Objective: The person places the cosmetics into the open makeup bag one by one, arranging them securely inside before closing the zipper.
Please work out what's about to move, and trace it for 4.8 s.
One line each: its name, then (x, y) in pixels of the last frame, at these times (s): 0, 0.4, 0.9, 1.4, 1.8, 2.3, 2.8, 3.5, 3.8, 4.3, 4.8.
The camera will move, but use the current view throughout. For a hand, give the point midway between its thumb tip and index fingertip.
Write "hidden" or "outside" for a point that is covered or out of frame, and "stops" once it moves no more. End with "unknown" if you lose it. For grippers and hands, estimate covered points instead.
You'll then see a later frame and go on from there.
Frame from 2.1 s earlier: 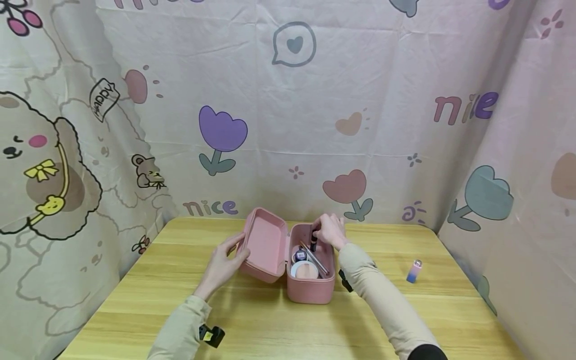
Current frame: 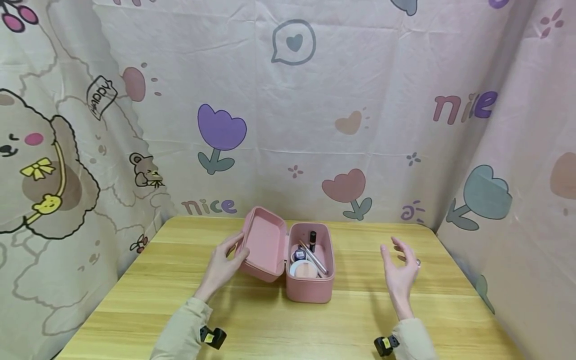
pink and blue gradient cosmetic tube: (416, 267) (416, 267) (416, 267) (412, 270) (412, 270) (410, 270) (407, 270) (398, 260) (392, 255) (379, 247) (364, 239)
right hand: (385, 244) (415, 248) (415, 260) (416, 261) (415, 261) (414, 261) (411, 260) (403, 253) (398, 249) (382, 238) (367, 230)

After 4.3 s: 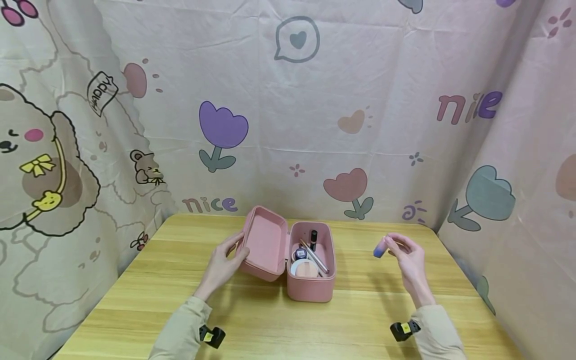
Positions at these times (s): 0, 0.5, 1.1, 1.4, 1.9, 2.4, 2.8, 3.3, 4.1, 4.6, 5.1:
pink and blue gradient cosmetic tube: (382, 248) (367, 239) (350, 229) (340, 226) (329, 227) (326, 230) (325, 235) (325, 239) (323, 245) stops
right hand: (384, 239) (369, 230) (350, 219) (341, 215) (328, 215) (321, 221) (319, 226) (317, 230) (316, 237) (317, 230) (328, 231)

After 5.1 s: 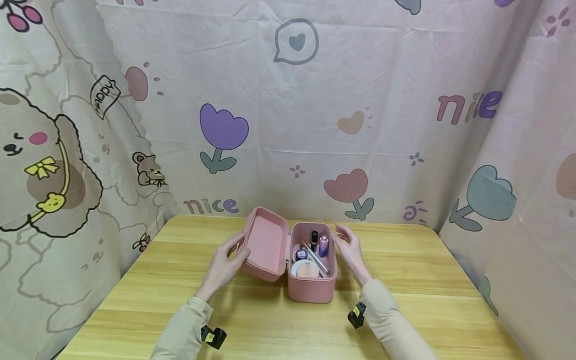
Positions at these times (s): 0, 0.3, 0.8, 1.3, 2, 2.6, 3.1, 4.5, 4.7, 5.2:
left hand: (241, 244) (241, 243) (241, 242) (241, 241) (240, 240) (240, 238) (243, 235) (268, 231) (272, 231) (280, 231)
right hand: (329, 232) (332, 241) (331, 251) stops

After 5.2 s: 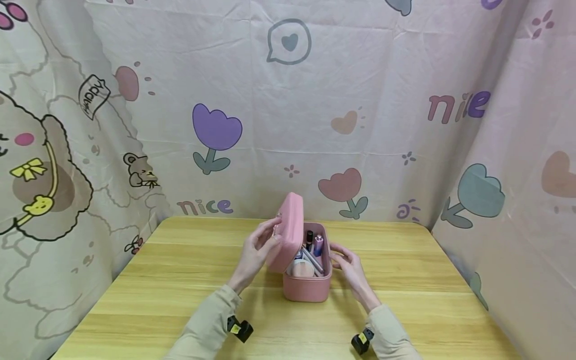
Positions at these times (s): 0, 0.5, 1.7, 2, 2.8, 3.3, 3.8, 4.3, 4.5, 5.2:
left hand: (274, 230) (278, 236) (280, 250) (282, 250) (274, 248) (274, 259) (276, 263) stops

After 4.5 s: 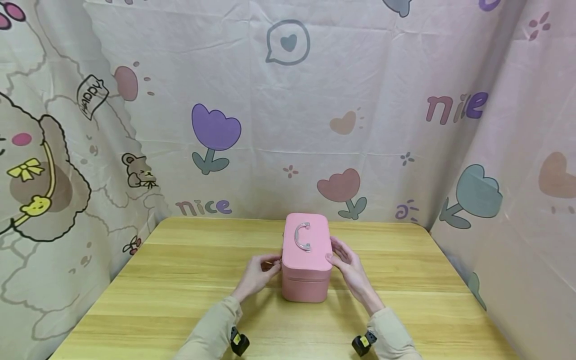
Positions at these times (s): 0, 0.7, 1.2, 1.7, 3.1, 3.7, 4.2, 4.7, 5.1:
left hand: (276, 264) (274, 266) (274, 267) (273, 269) (276, 286) (289, 292) (296, 292) (304, 293) (306, 293)
right hand: (324, 248) (321, 251) (318, 259) stops

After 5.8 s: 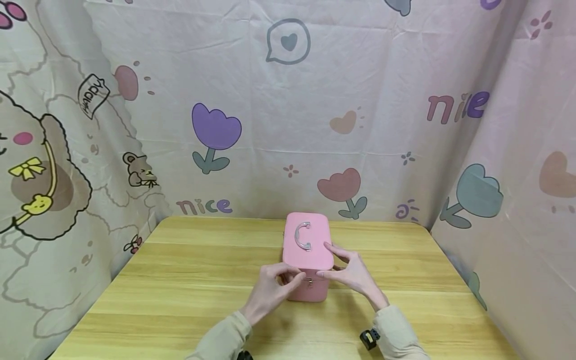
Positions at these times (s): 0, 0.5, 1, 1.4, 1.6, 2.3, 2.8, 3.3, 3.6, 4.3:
left hand: (298, 280) (287, 254) (282, 245) stops
right hand: (318, 260) (317, 260) (318, 260) (317, 260) (317, 260) (326, 276) (312, 291) (306, 297) stops

